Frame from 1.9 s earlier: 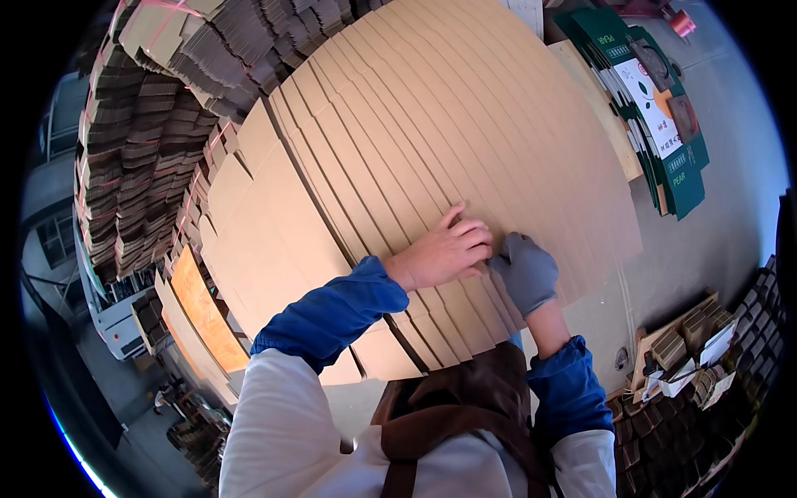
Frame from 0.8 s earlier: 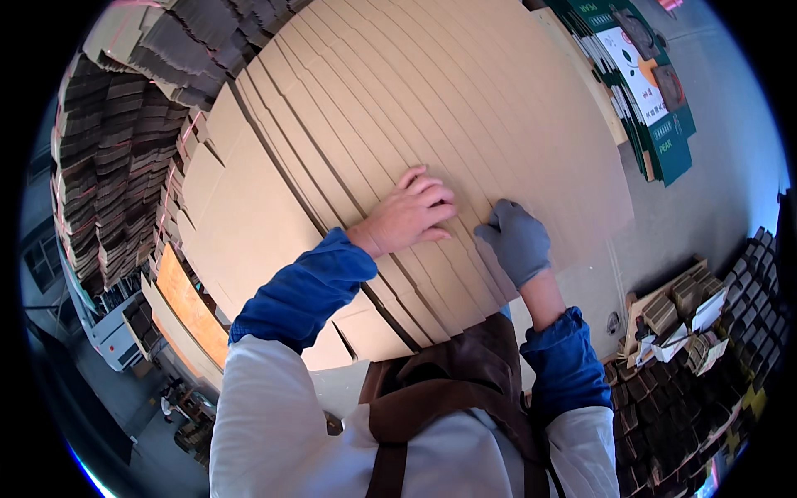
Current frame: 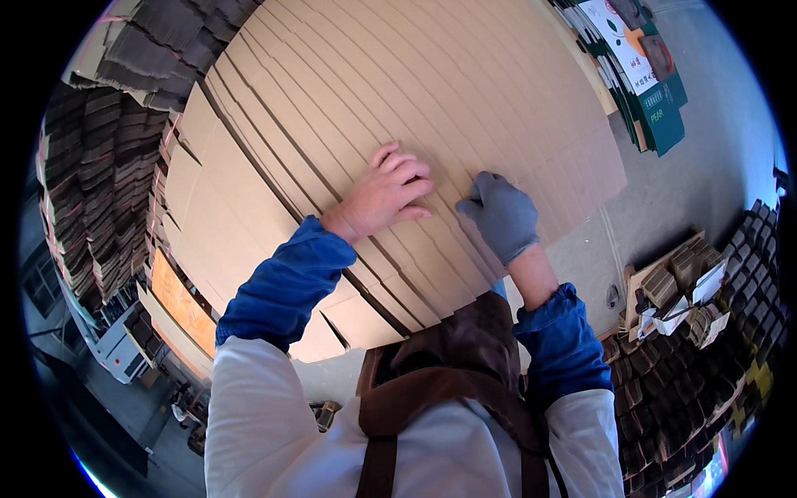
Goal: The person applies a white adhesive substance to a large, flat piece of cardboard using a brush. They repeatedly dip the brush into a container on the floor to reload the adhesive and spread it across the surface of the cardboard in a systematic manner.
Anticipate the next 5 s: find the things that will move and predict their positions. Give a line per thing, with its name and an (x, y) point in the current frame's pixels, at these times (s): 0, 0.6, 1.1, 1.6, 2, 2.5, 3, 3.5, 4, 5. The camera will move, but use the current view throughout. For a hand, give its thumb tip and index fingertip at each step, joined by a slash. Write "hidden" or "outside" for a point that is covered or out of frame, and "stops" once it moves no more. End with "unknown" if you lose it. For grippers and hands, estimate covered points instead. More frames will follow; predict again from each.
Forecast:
fanned stack of flat brown cardboard sheets: (392, 134) (380, 133) (383, 133) (377, 134) (379, 137) (371, 135) (385, 144) (385, 146) (374, 142) (369, 139)
left hand: (426, 219)/(431, 192) (428, 218)/(431, 193) (430, 218)/(434, 190) (421, 210)/(421, 186) (422, 205)/(419, 185) (420, 215)/(418, 193) (440, 244)/(446, 228) (440, 246)/(446, 228) (442, 245)/(442, 230) (429, 231)/(430, 212)

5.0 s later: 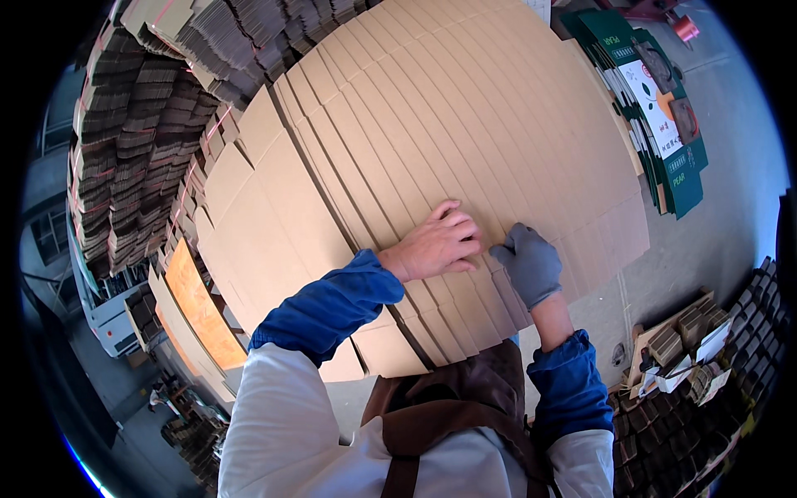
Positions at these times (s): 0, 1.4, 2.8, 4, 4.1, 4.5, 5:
fanned stack of flat brown cardboard sheets: (426, 177) (425, 188) (419, 177) (416, 182) (414, 178) (418, 187) (425, 193)
left hand: (470, 271)/(474, 254) (369, 131)/(369, 119) (376, 123)/(378, 105) (384, 140)/(388, 112) (406, 182)/(401, 139) (410, 180)/(389, 128) (405, 175)/(385, 125)
right hand: (495, 251)/(512, 245) (467, 277)/(472, 274) (468, 268)/(475, 269) (469, 268)/(477, 268) (469, 268)/(477, 267) (476, 278)/(483, 275) (471, 279)/(481, 275)

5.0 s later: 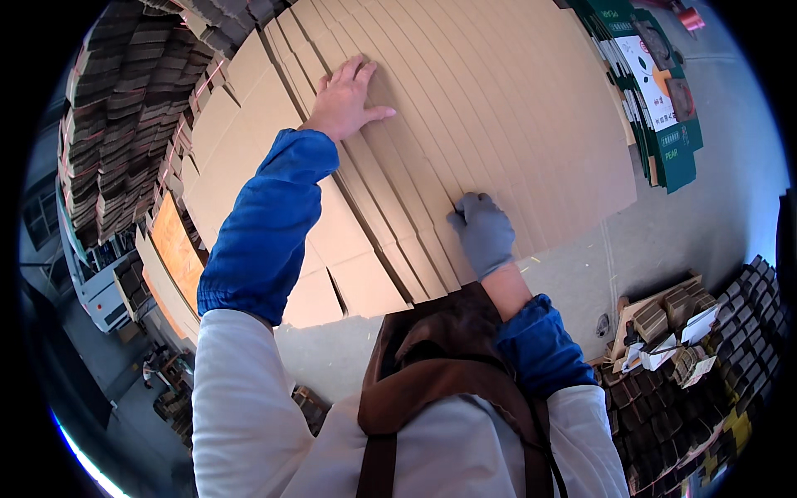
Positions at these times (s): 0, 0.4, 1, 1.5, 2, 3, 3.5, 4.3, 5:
fanned stack of flat brown cardboard sheets: (408, 127) (406, 125) (410, 133) (416, 131) (398, 114) (384, 121) (385, 115) (399, 129) (403, 134)
left hand: (389, 111)/(371, 64) (393, 119)/(373, 68) (397, 124)/(374, 66) (399, 125)/(374, 68) (400, 125)/(375, 73) (371, 113)/(362, 88) (371, 109)/(364, 85) (361, 111)/(367, 89) (358, 109)/(363, 87)
right hand: (453, 215)/(463, 212) (456, 219)/(463, 218) (457, 217)/(463, 217) (456, 218)/(464, 217) (438, 209)/(450, 207) (444, 211)/(455, 212) (442, 210)/(454, 211) (432, 226)/(441, 227) (435, 236)/(443, 236)

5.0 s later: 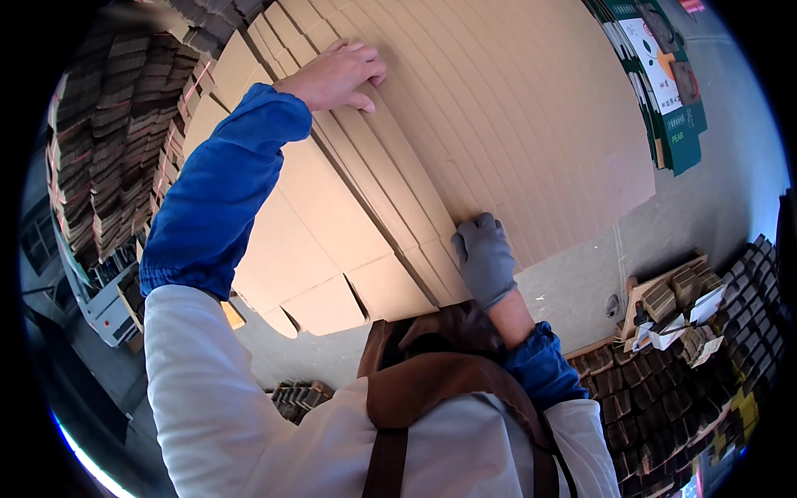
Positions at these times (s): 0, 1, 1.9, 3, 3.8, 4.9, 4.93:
fanned stack of flat brown cardboard sheets: (417, 131) (419, 138) (421, 139) (409, 129) (391, 115) stops
left hand: (365, 105)/(369, 80) (367, 101)/(369, 77) (368, 101)/(370, 76) (374, 105)/(378, 76) (356, 95)/(353, 70) (340, 82)/(328, 64) (341, 82)/(329, 64)
right hand: (456, 237)/(464, 236) (465, 232)/(470, 228) (467, 233)/(472, 228) (473, 231)/(481, 230) (432, 215)/(441, 211) stops

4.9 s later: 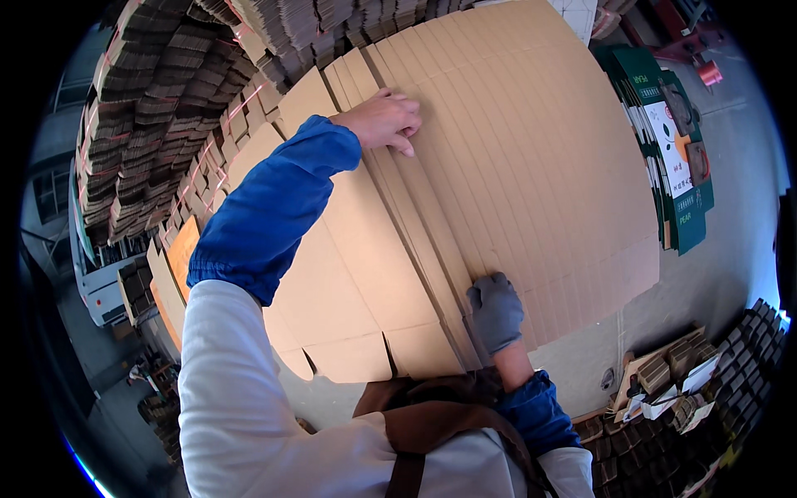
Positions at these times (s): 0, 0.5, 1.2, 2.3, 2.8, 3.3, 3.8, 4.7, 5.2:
fanned stack of flat brown cardboard sheets: (445, 195) (438, 197) (439, 213) (440, 205) (441, 207) (442, 201) (440, 203) (431, 217) (439, 227)
left hand: (405, 155)/(397, 135) (410, 152)/(405, 131) (418, 172)/(404, 126) (423, 177)/(409, 126) (375, 138)/(383, 123) (377, 131)/(373, 117) (382, 131)/(379, 118) (416, 216)/(401, 158) (414, 215)/(400, 154)
right hand: (470, 290)/(478, 292) (472, 289)/(480, 289) (480, 302)/(486, 298) (459, 309)/(468, 309) (460, 315)/(464, 312) (463, 312)/(467, 313) (465, 312)/(469, 312) (466, 309)/(470, 309) (463, 304)/(472, 304)

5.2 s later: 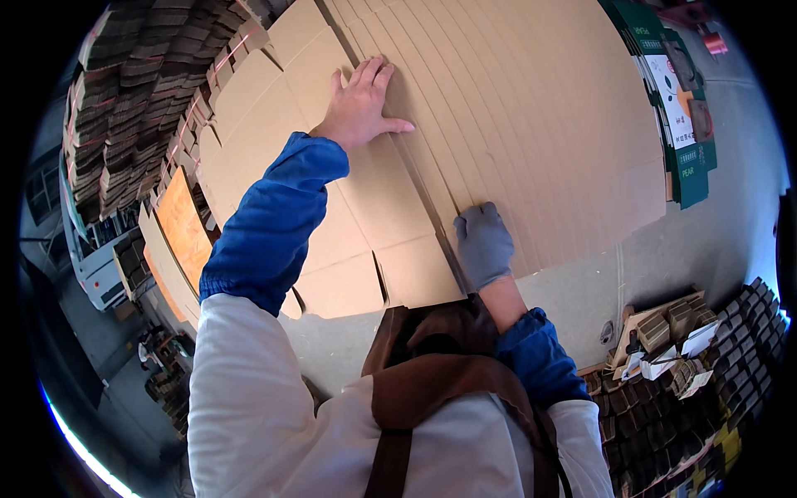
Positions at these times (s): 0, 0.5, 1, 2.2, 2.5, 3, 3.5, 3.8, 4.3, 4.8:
fanned stack of flat brown cardboard sheets: (430, 137) (433, 145) (424, 125) (417, 135) (416, 133) (411, 125) (408, 129) (413, 138) (416, 145) (404, 130)
right hand: (458, 220)/(468, 222) (484, 220)/(488, 221) (440, 219)/(446, 216) (442, 212)/(453, 211) (437, 214)/(450, 214) (438, 208)/(444, 207) (441, 208)/(454, 206) (454, 215)/(476, 209) (456, 239)/(477, 229) (445, 226)/(435, 194)

